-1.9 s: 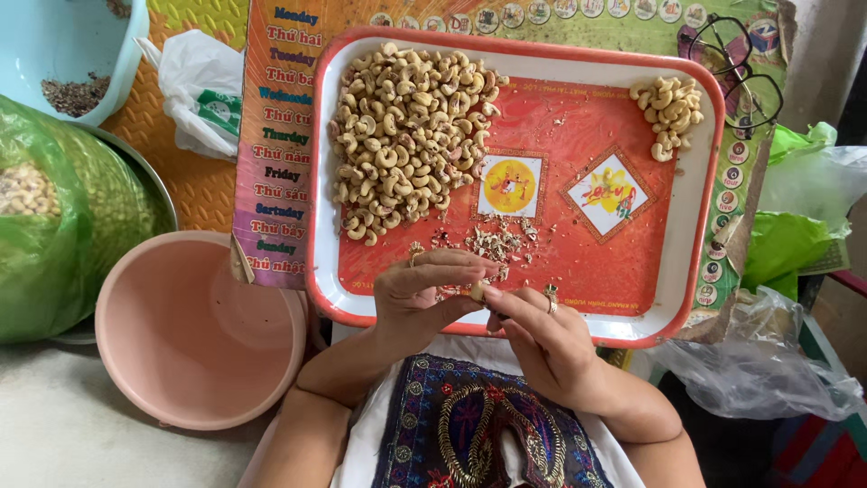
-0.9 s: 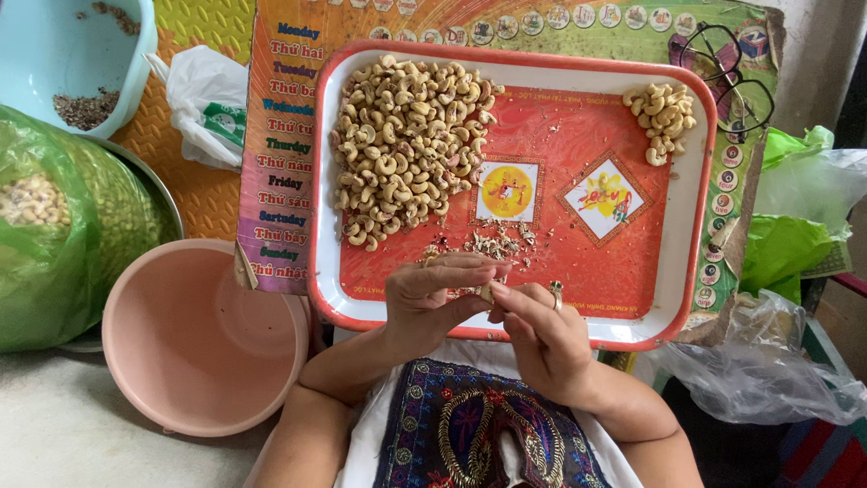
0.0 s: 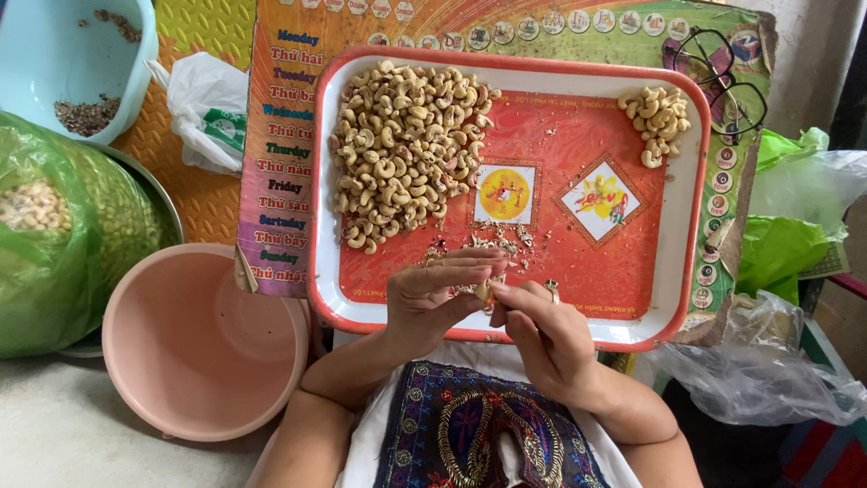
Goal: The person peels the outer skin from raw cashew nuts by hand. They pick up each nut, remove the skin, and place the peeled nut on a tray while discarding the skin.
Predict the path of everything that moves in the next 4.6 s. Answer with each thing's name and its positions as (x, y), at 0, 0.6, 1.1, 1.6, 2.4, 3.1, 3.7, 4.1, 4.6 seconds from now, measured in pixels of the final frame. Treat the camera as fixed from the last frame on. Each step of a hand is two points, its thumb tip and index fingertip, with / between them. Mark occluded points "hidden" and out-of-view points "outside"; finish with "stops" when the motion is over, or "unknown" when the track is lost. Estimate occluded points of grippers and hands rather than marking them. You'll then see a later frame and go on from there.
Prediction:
cashew nut with skin patches: hidden hidden hidden hidden hidden (487, 278) (496, 310) stops
small dark peeling knife: hidden (494, 313) (508, 295) (519, 282) (543, 278) (520, 308) (513, 321) (506, 317) hidden
left hand: (482, 298)/(484, 275) (482, 301)/(482, 271) (494, 303)/(494, 269) (616, 167)/(625, 161) (395, 131)/(397, 130) (477, 302)/(490, 268) (501, 327)/(507, 293) (499, 330)/(499, 301) (497, 328)/(491, 297)
right hand: (517, 316)/(497, 285) (509, 319)/(496, 289) (513, 309)/(493, 284) (509, 285)/(514, 279) (529, 285)/(525, 272) (527, 315)/(514, 281) (532, 328)/(511, 299) (532, 323)/(507, 299) (525, 321)/(491, 303)

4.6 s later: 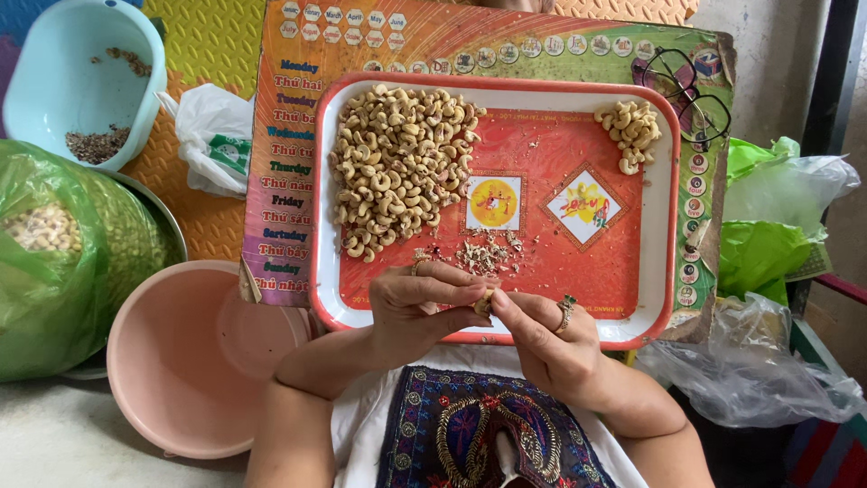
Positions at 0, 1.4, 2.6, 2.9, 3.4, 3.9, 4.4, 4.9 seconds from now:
cashew nut with skin patches: (484, 301) (486, 295) (481, 276) (484, 278) (479, 280) (478, 275) (469, 263) (481, 289)
small dark peeling knife: hidden hidden (502, 292) (494, 291) (489, 291) (506, 283) (523, 276) (503, 308)
left hand: (488, 324)/(481, 294) (491, 316)/(479, 296) (476, 288)/(468, 274) (481, 297)/(472, 277) (480, 300)/(469, 285) (482, 293)/(469, 275) (470, 283)/(464, 251) (482, 307)/(477, 272)
right hand: (514, 315)/(480, 298) (506, 310)/(490, 284) (512, 308)/(507, 273) (504, 307)/(494, 271) (500, 305)/(487, 271) (504, 286)/(482, 262) (538, 283)/(518, 245) (515, 314)/(492, 280)

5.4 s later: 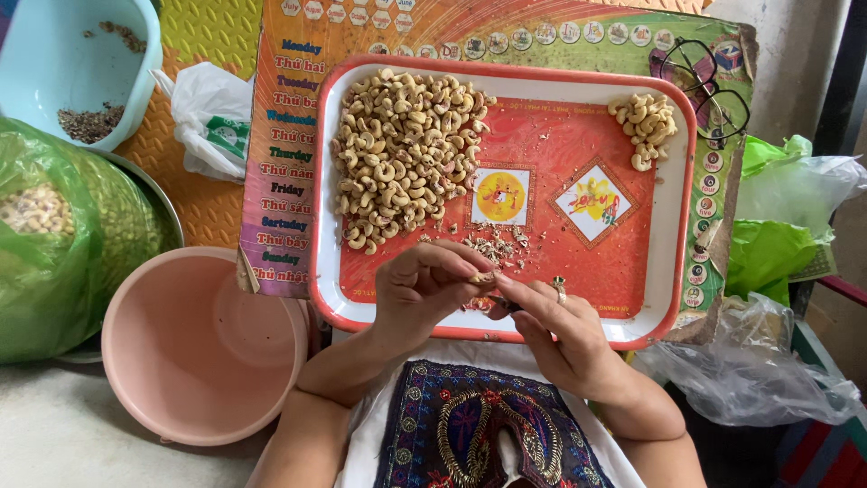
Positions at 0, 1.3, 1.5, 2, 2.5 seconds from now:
cashew nut with skin patches: (482, 278) (475, 306) (478, 298) (481, 297) (490, 282)
left hand: (480, 290)/(472, 273) (472, 316)/(459, 295) (476, 312)/(469, 280) (480, 313)/(479, 276) (492, 299)/(490, 266)
right hand: (518, 312)/(495, 278) (510, 316)/(488, 300) (509, 308)/(495, 293) (504, 310)/(493, 290) (515, 296)/(500, 274)

